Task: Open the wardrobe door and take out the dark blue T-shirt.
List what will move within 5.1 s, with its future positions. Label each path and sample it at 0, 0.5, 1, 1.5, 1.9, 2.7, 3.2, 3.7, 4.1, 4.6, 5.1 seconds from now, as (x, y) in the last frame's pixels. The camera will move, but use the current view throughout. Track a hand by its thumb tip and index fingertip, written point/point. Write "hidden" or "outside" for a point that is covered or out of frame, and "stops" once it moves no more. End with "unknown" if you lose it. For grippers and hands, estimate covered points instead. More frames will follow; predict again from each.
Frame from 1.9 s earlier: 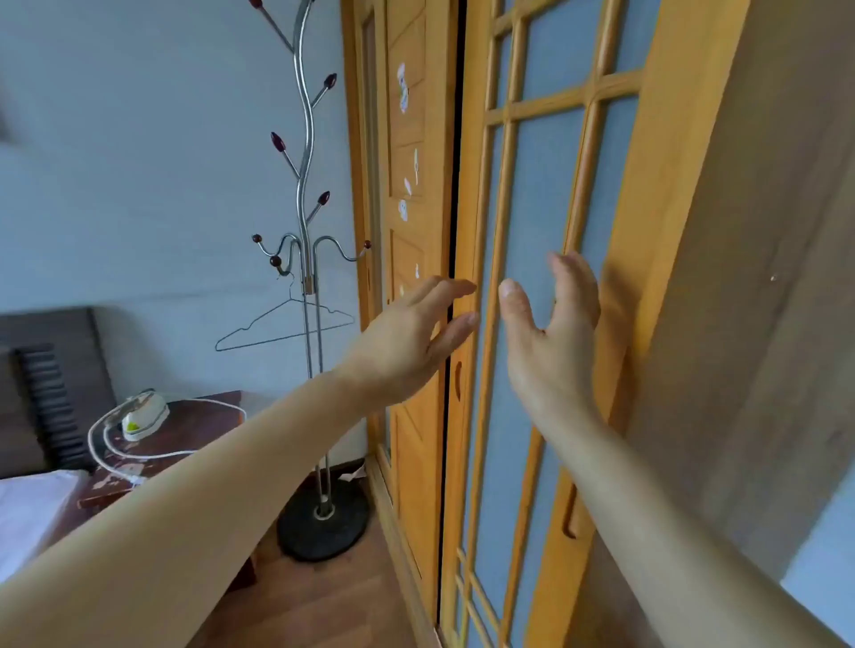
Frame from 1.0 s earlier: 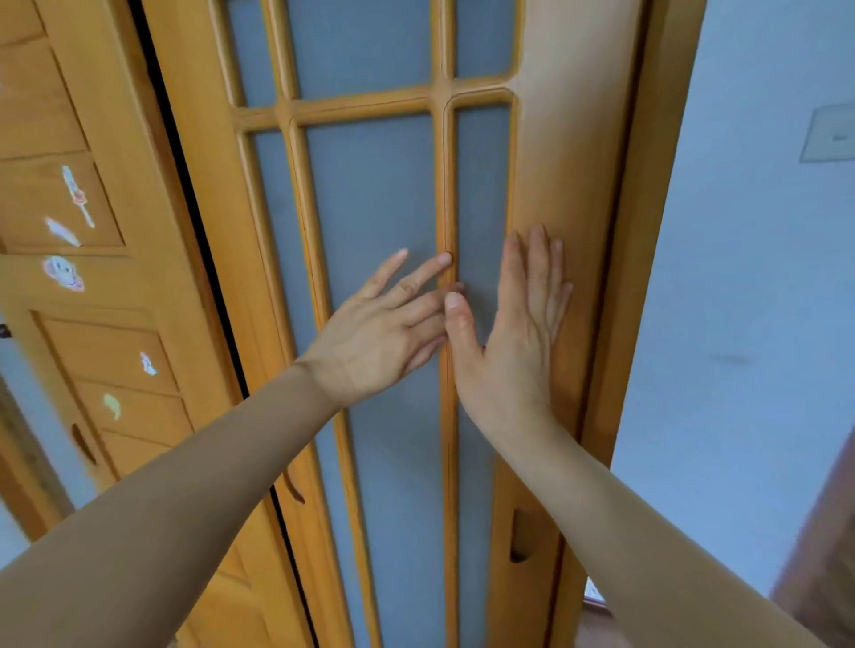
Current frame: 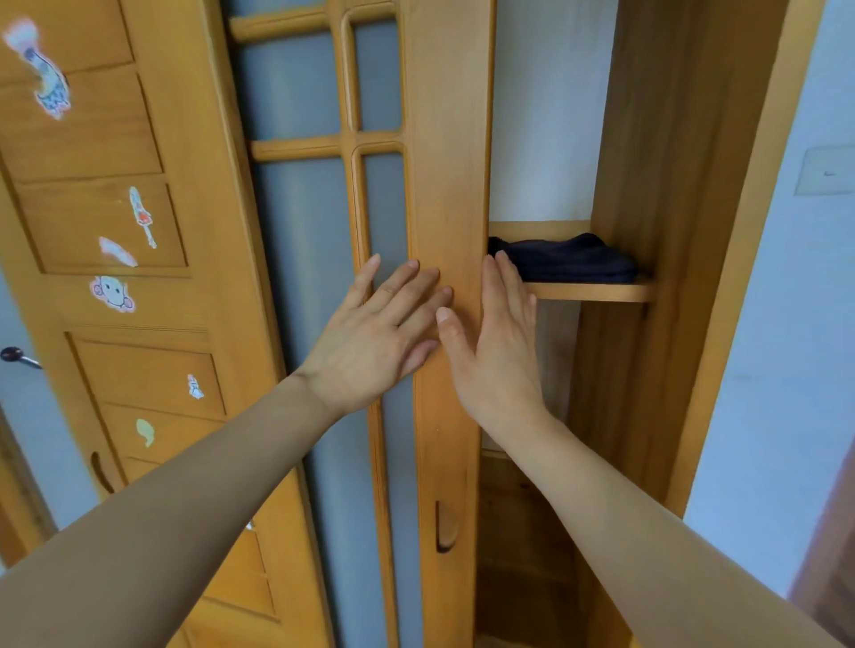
wooden sliding wardrobe door with frosted panes: (354, 314) (344, 291) (332, 267) (320, 245) (320, 245) (320, 245) (318, 239) (325, 233) (353, 222) (391, 219) (432, 214)
dark blue T-shirt: (561, 261) (561, 261) (561, 261) (532, 265) (520, 320) (502, 338) (514, 350) (522, 372) (553, 367) (589, 376) (624, 386)
left hand: (434, 334)/(436, 289) (427, 334)/(440, 303) (488, 285)/(500, 249) (510, 275)/(517, 263) (493, 259)/(482, 271) (463, 274)/(473, 234) (438, 260)/(364, 193) (457, 252)/(427, 186) (530, 288)/(532, 228) (554, 289)/(561, 232) (609, 301)/(617, 239)
right hand: (445, 302)/(488, 247) (443, 291)/(473, 243) (508, 276)/(539, 232) (524, 276)/(548, 240) (532, 243)/(555, 249) (515, 274)/(535, 259) (506, 228)/(499, 236) (518, 213)/(502, 219) (582, 213)/(546, 200) (612, 219)/(586, 216) (698, 222)/(656, 222)

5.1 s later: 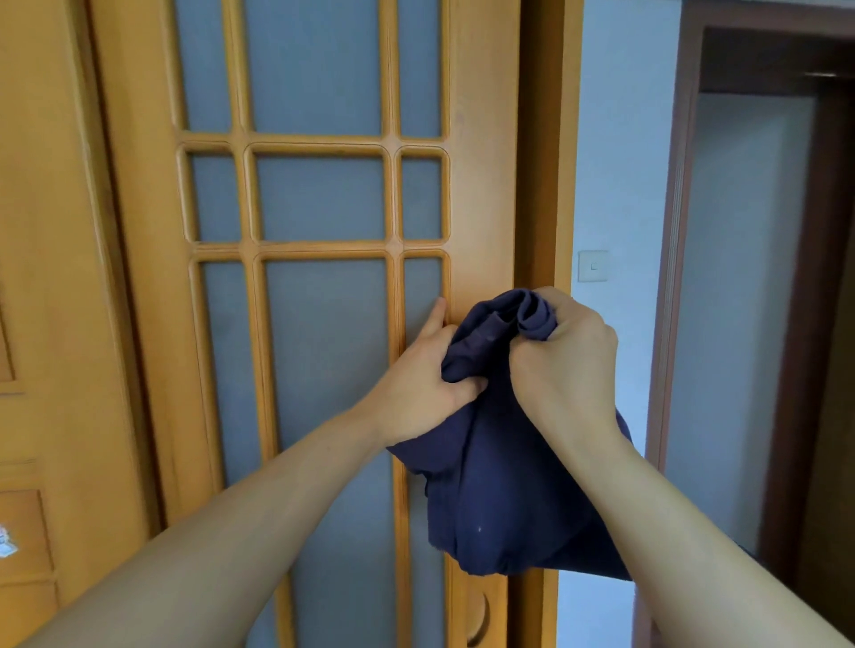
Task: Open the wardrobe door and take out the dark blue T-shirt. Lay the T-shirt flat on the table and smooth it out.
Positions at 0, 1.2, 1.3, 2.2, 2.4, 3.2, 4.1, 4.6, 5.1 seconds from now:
wooden sliding wardrobe door with frosted panes: (334, 314) (339, 332) (339, 332) hidden hidden hidden hidden hidden hidden
dark blue T-shirt: (497, 441) (432, 451) (442, 451) outside outside outside hidden hidden hidden
left hand: (483, 377)/(482, 329) (427, 373)/(418, 351) (439, 373)/(439, 346) outside outside outside unknown
right hand: (534, 322)/(510, 323) (464, 327)/(452, 331) (481, 326)/(464, 326) outside outside unknown

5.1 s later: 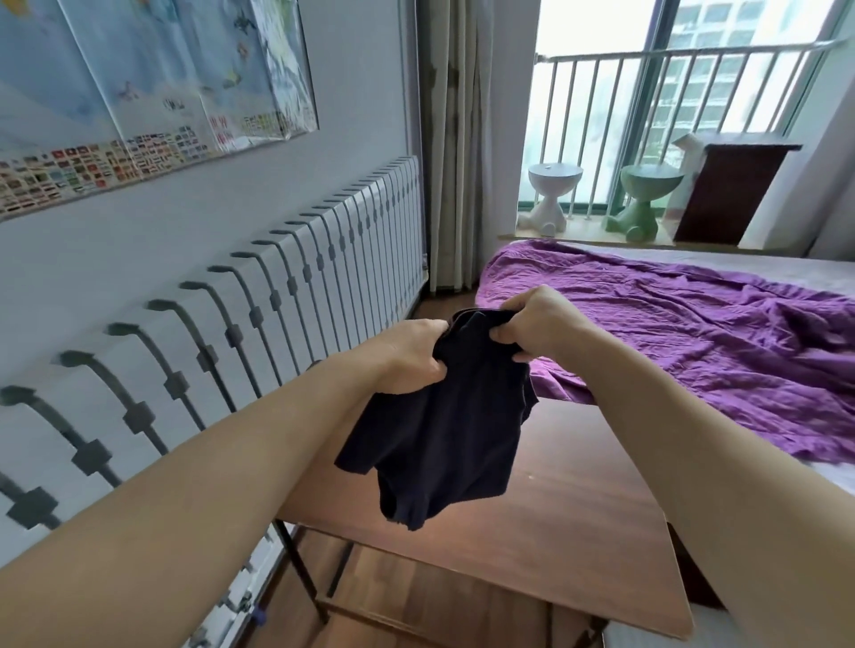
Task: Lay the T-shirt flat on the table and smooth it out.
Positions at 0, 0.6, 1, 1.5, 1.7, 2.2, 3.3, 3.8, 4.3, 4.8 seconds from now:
dark blue T-shirt: (448, 421) (450, 415) (455, 411) (453, 425) (465, 410) (501, 402) (529, 522) (540, 486) (545, 469) (536, 488)
left hand: (440, 364)/(459, 345) (440, 336)/(454, 326) (461, 336)/(456, 337) (445, 335)/(474, 331) (449, 336)/(464, 316) (463, 358)/(473, 359) (450, 419)/(465, 398) (482, 357)/(483, 357) (493, 365)/(500, 367) (506, 405)/(516, 375)
right hand: (490, 334)/(485, 322) (481, 317)/(476, 310) (460, 319)/(471, 310) (471, 337)/(456, 331) (480, 313)/(453, 319) (533, 263)/(497, 274) (670, 391)/(655, 374) (661, 364)/(651, 364) (631, 380)/(619, 377) (607, 403)/(605, 391)

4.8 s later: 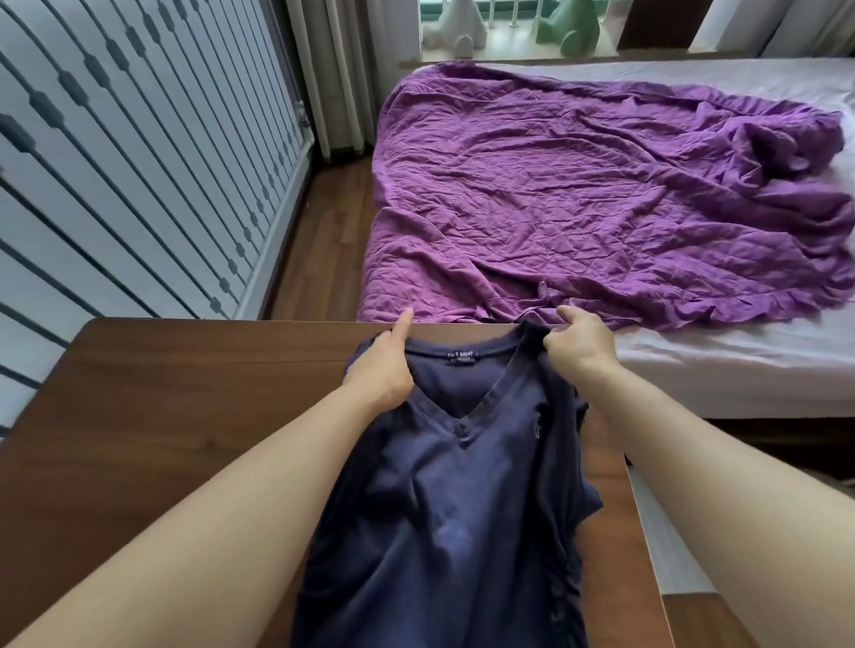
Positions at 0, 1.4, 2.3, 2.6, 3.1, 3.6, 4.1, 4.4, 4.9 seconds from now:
dark blue T-shirt: (454, 494) (453, 460) (448, 460) (446, 457) (436, 454) (459, 458) (457, 466) (454, 481) (429, 513)
left hand: (398, 366)/(411, 310) (379, 360)/(376, 355) (352, 335)/(353, 333) (381, 356)/(380, 332) (407, 392)/(402, 333) (496, 420)/(515, 361) (489, 429)/(500, 372) (475, 436)/(483, 375) (399, 586)/(423, 504)
right hand: (555, 340)/(550, 314) (403, 373)/(402, 341) (408, 382)/(407, 342) (421, 374)/(421, 347) (514, 355)/(509, 348) (602, 358)/(608, 344) (521, 390)/(524, 359) (497, 403)/(505, 366) (484, 605)/(488, 599)

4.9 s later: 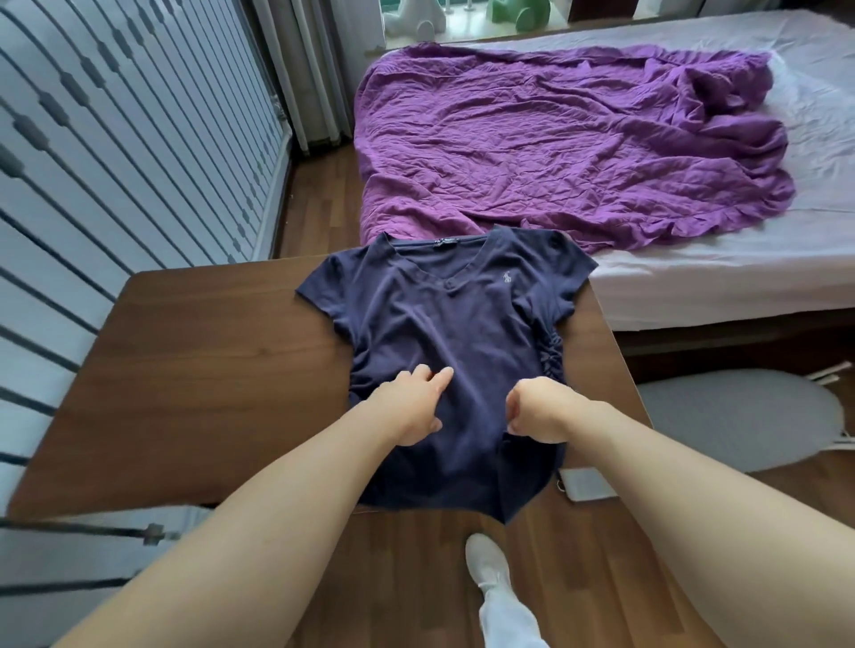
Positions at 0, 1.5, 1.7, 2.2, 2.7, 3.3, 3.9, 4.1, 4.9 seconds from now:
dark blue T-shirt: (454, 367) (470, 373) (470, 369) (467, 359) (471, 365) stops
left hand: (439, 419)/(449, 362) (438, 340)/(422, 308) (445, 343)/(421, 304) (445, 328)/(409, 282) (437, 320)/(415, 270) (462, 374)/(443, 283) (747, 445)/(720, 310) outside outside
right hand: (507, 423)/(509, 424) (474, 333)/(484, 305) (467, 330)/(480, 299) (468, 307)/(487, 276) (471, 303)/(488, 267) (515, 342)/(543, 273) (808, 404)/(835, 300) outside outside

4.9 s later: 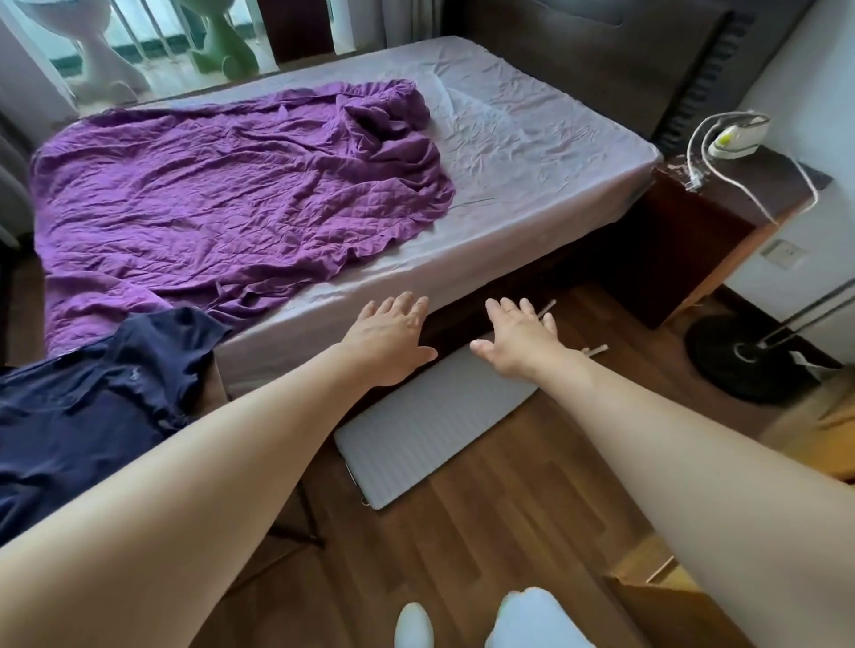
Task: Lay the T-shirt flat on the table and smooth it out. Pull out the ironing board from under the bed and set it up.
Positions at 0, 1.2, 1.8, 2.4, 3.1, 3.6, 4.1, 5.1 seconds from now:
gray folding ironing board: (441, 414) (441, 414) (441, 414) (464, 415) (461, 415) (462, 421) (465, 421) (461, 356)
left hand: (436, 345)/(428, 288) (440, 434)/(430, 416) (442, 450)/(435, 429) (444, 452)/(438, 429) (420, 456)/(424, 425) (425, 448)/(427, 426) (425, 434)/(422, 422) (400, 379)/(401, 361)
right hand: (473, 338)/(490, 294) (454, 422)/(458, 406) (460, 428)/(468, 429) (458, 427)/(461, 434) (455, 419)/(462, 419) (460, 415)/(467, 410) (463, 404)/(470, 398) (460, 346)/(467, 345)

